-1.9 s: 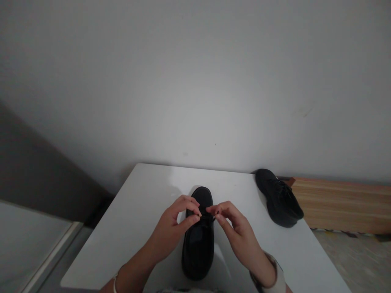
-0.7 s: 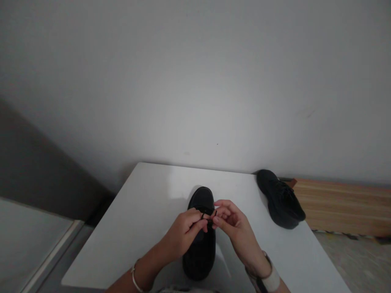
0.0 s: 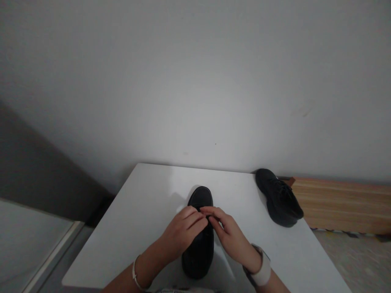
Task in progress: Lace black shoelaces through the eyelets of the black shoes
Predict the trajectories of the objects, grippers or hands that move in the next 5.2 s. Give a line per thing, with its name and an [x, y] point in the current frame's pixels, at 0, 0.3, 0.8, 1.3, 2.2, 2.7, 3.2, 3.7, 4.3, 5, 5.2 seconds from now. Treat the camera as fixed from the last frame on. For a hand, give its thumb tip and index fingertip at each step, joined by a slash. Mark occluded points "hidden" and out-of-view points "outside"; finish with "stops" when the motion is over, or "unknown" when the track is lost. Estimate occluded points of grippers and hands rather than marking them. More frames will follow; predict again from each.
black shoelace: [206, 216] [203, 216] [202, 217] [206, 218] [205, 219] [205, 224] [204, 222] [205, 222] [203, 221] [256, 186] [256, 186]
left hand: [205, 226]/[209, 225] [202, 221]/[208, 218] [198, 216]/[194, 219] [199, 216]/[200, 221] [202, 218]/[202, 221] [200, 225]/[198, 225] [197, 223]/[203, 228] [199, 219]/[205, 226] [197, 222]/[196, 230] [188, 234]/[188, 214] [190, 231]/[192, 214]
right hand: [208, 217]/[200, 210] [205, 217]/[201, 207] [211, 215]/[207, 215] [212, 218]/[213, 219] [207, 221]/[205, 223] [209, 226]/[207, 229] [207, 221]/[206, 226] [206, 216]/[201, 217] [211, 219]/[207, 219] [207, 235]/[210, 219] [204, 237]/[206, 219]

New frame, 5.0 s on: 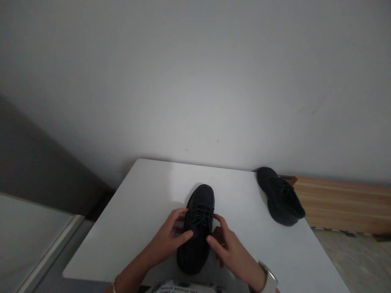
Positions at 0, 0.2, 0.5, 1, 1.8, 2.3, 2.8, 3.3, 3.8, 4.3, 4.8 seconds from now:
black leather shoe: [197, 230] [198, 229] [231, 209] [255, 194] stops
left hand: [189, 231]/[189, 211] [190, 228]/[193, 211] [202, 229]/[207, 218] [198, 242]/[210, 231] [202, 241]/[210, 227] [201, 242]/[211, 227] [203, 244]/[211, 227] [202, 245]/[209, 226] [200, 237]/[209, 221] [201, 239]/[210, 222] [202, 242]/[210, 224]
right hand: [208, 232]/[211, 216] [205, 234]/[207, 216] [245, 210]/[239, 198] [270, 192]/[264, 191] [186, 257]/[181, 235] [187, 259]/[181, 237] [187, 260]/[183, 239] [188, 259]/[185, 238] [186, 256]/[185, 233] [187, 255]/[185, 232] [188, 253]/[186, 233]

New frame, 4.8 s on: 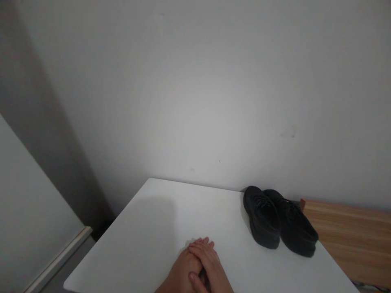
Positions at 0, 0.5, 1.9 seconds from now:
black leather shoe: [261, 217] [261, 217] [251, 225]
left hand: [207, 269]/[215, 246] [206, 268]/[216, 246] [211, 274]/[219, 256]
right hand: [192, 277]/[190, 250] [189, 279]/[189, 251] [248, 227]/[254, 224]

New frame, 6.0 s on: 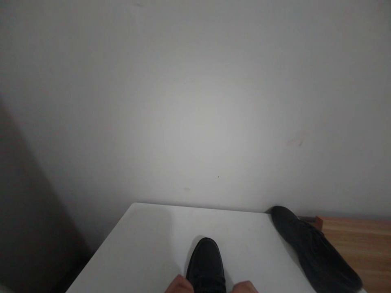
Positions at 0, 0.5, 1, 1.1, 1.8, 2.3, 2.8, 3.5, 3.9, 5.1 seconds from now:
black shoelace: hidden hidden [211, 282] [211, 277] [209, 264] [209, 263] [207, 261] [208, 261] stops

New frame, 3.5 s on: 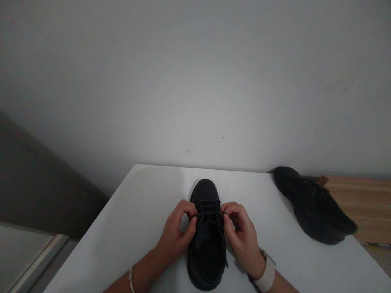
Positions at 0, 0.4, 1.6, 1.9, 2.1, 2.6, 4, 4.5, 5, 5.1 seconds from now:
left hand: [193, 216]/[195, 219] [196, 215]/[198, 219] [197, 215]/[198, 217] [186, 207]/[186, 212] [194, 213]/[195, 212] [184, 207]/[188, 214] [195, 213]/[197, 213] [196, 212]/[200, 212] [193, 211]/[196, 213] [193, 211]/[196, 213]
right hand: [226, 214]/[225, 218] [224, 215]/[220, 218] [224, 215]/[221, 217] [231, 209]/[228, 212] [225, 211]/[222, 211] [238, 206]/[233, 207] [223, 210]/[221, 214] [221, 211]/[218, 213] [225, 213]/[221, 214] [225, 213]/[221, 213]

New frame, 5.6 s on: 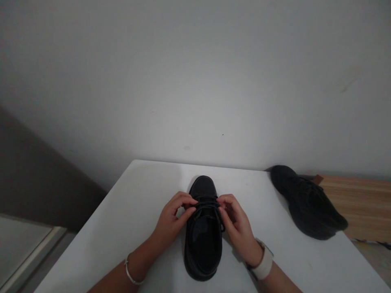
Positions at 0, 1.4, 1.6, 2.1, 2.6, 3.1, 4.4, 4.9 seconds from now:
left hand: [193, 208]/[197, 206] [191, 206]/[193, 208] [190, 205]/[192, 207] [192, 207]/[193, 207] [192, 206]/[192, 208] [194, 208]/[189, 215] [182, 201]/[181, 207] [182, 201]/[181, 209]
right hand: [221, 208]/[217, 203] [222, 207]/[221, 209] [224, 206]/[222, 207] [224, 204]/[223, 199] [223, 207]/[221, 203] [227, 208]/[224, 206] [232, 201]/[233, 198] [235, 199]/[236, 196]

